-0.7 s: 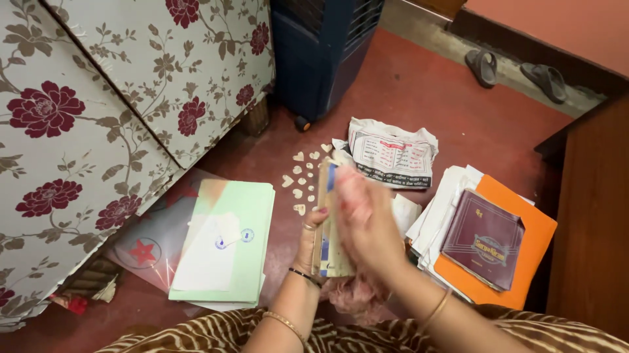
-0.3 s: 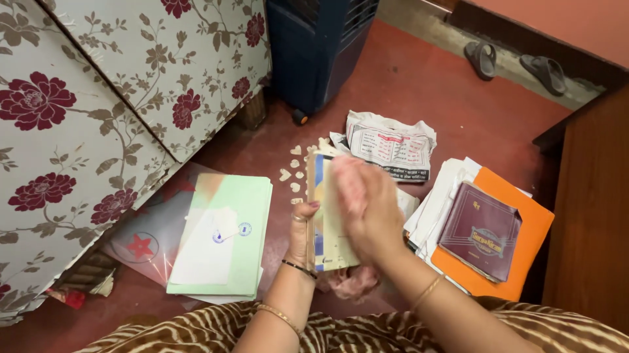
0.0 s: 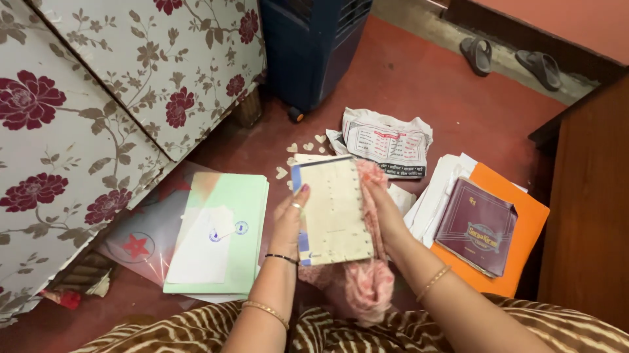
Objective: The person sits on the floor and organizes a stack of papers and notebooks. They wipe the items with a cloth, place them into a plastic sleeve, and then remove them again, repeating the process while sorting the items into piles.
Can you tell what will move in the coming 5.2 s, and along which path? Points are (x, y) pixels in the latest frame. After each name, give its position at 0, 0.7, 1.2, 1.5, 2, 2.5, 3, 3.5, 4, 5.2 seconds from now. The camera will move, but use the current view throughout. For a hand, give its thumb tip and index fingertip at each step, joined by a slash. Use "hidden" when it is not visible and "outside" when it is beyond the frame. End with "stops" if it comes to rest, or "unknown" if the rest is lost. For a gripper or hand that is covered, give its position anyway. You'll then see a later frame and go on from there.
small cream spiral notebook: (332, 211) (343, 193) (492, 222) (485, 216) (483, 221) stops
pink patterned cloth: (368, 265) (327, 257) (327, 257) (327, 257) (327, 257) (327, 257) (327, 257) (327, 257) (327, 257) (313, 262)
bunch of white and blue envelopes: (400, 200) (400, 200) (400, 200) (400, 200) (400, 200) (363, 155) (352, 148) (352, 159) (274, 154) (203, 263)
left hand: (303, 190)/(315, 187) (318, 195)/(320, 192) (337, 273)/(335, 244) (331, 271)/(329, 243) (318, 276)/(322, 250) (311, 282)/(318, 253) (314, 278)/(318, 253) (314, 281)/(319, 256) (308, 201)/(275, 191) (202, 215)/(237, 198)
right hand: (366, 181)/(348, 180) (366, 202)/(368, 185) (469, 234)/(488, 207) (445, 216)/(461, 195) (363, 232)/(392, 212) (355, 225)/(392, 213) (358, 218)/(398, 207) (368, 203)/(369, 206) (309, 200)/(309, 197) (320, 231)/(325, 229)

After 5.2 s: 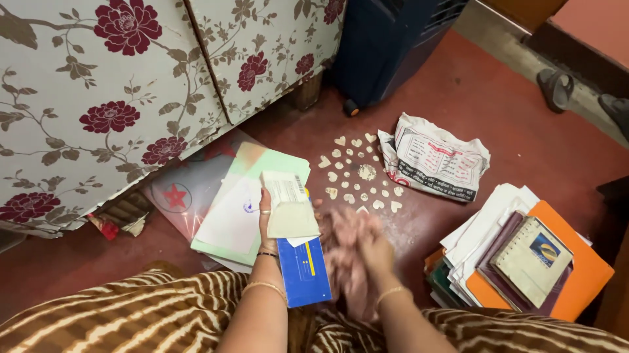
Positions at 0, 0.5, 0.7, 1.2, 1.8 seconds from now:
pink patterned cloth: (349, 260) (325, 201) (350, 212) (341, 242) (371, 255)
bunch of white and blue envelopes: (295, 235) (306, 253) (317, 240) (312, 238) (327, 231)
left hand: (260, 190)/(293, 181) (290, 193)/(315, 187) (316, 203)/(333, 204) (290, 186)/(319, 179) (318, 199)/(314, 188)
right hand: (361, 232)/(365, 231) (309, 226)/(309, 199) (341, 201)/(347, 180) (349, 214)/(346, 203) (348, 218)/(354, 203)

